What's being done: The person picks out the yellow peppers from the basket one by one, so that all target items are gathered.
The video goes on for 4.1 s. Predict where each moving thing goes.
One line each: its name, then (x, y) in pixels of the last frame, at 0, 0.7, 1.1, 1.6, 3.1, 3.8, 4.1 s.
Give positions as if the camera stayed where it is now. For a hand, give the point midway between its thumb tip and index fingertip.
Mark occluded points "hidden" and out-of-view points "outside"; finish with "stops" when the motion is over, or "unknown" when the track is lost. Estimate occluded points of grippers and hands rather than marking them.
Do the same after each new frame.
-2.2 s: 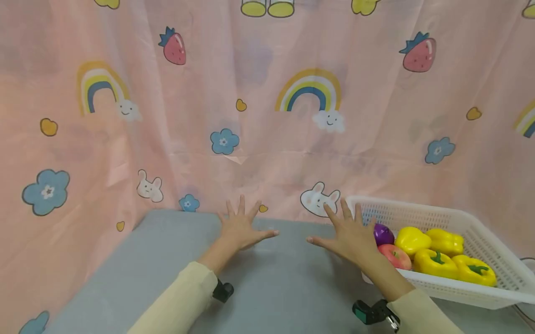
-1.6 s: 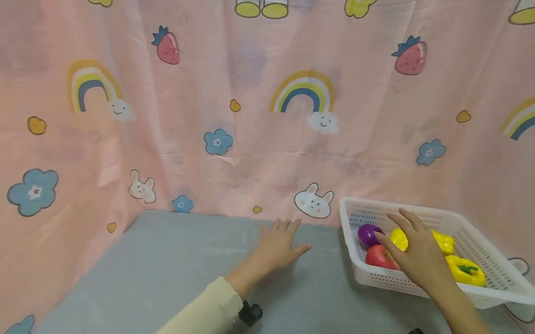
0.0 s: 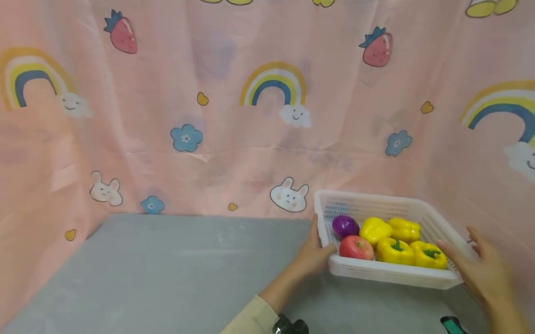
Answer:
white plastic basket: (390, 239) (383, 239) (360, 231) (325, 223) (256, 225) stops
yellow bell pepper: (395, 252) (389, 253) (368, 246) (333, 238) (261, 238) stops
yellow bell pepper: (428, 257) (422, 257) (398, 249) (360, 239) (289, 239) stops
left hand: (335, 227) (331, 228) (308, 227) (273, 221) (200, 223) stops
right hand: (465, 233) (464, 237) (434, 230) (391, 223) (325, 221) (321, 215) (321, 215)

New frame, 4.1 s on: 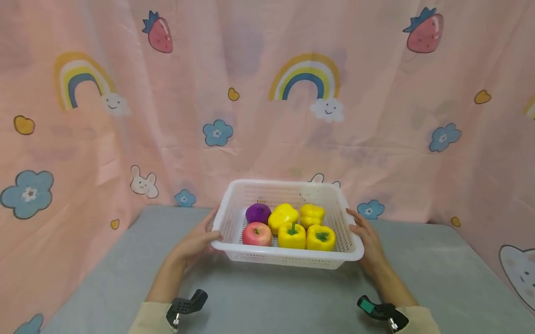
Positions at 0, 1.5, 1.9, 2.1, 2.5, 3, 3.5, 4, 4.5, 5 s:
yellow bell pepper: (292, 237) (292, 236) (292, 236) (292, 236) (292, 236) (292, 236) (292, 236) (294, 236) (293, 232) (284, 223)
left hand: (231, 219) (230, 214) (258, 199) (278, 202) (300, 205) (312, 220) (310, 231) (311, 233) (308, 226) (300, 217)

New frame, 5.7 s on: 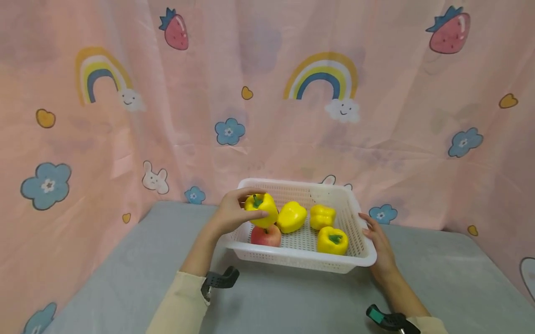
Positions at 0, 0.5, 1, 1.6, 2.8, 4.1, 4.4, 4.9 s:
yellow bell pepper: (262, 210) (253, 207) (240, 200) (224, 194) (213, 203) (212, 211) stops
left hand: (275, 203) (263, 199) (250, 193) (232, 187) (224, 196) (224, 205) (220, 202) (220, 202)

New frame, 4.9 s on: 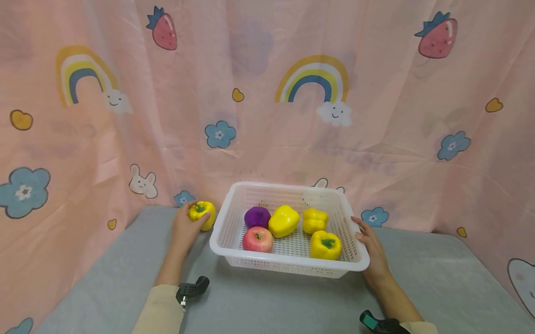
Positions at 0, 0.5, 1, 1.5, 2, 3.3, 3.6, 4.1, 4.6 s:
left hand: (211, 207) (210, 204) (219, 191) (252, 191) (292, 196) (347, 230) (347, 235) (345, 246) (342, 243)

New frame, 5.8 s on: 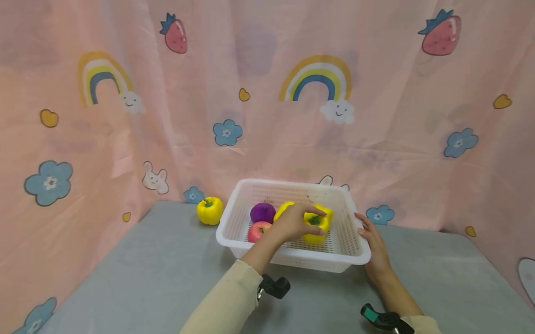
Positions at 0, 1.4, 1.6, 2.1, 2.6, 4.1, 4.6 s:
yellow bell pepper: (315, 226) (245, 198) (238, 197) (220, 190) (200, 190) (183, 202) (184, 204)
left hand: (332, 223) (260, 196) (253, 194) (234, 187) (214, 185) (196, 194) (199, 197)

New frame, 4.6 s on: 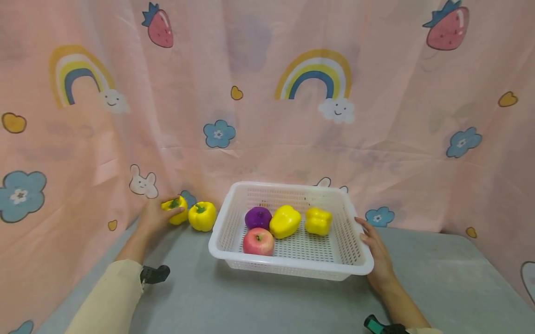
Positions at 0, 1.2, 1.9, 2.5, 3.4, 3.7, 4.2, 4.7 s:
left hand: (190, 201) (192, 195) (228, 185) (267, 189) (299, 197) (302, 200) (303, 206) (307, 217)

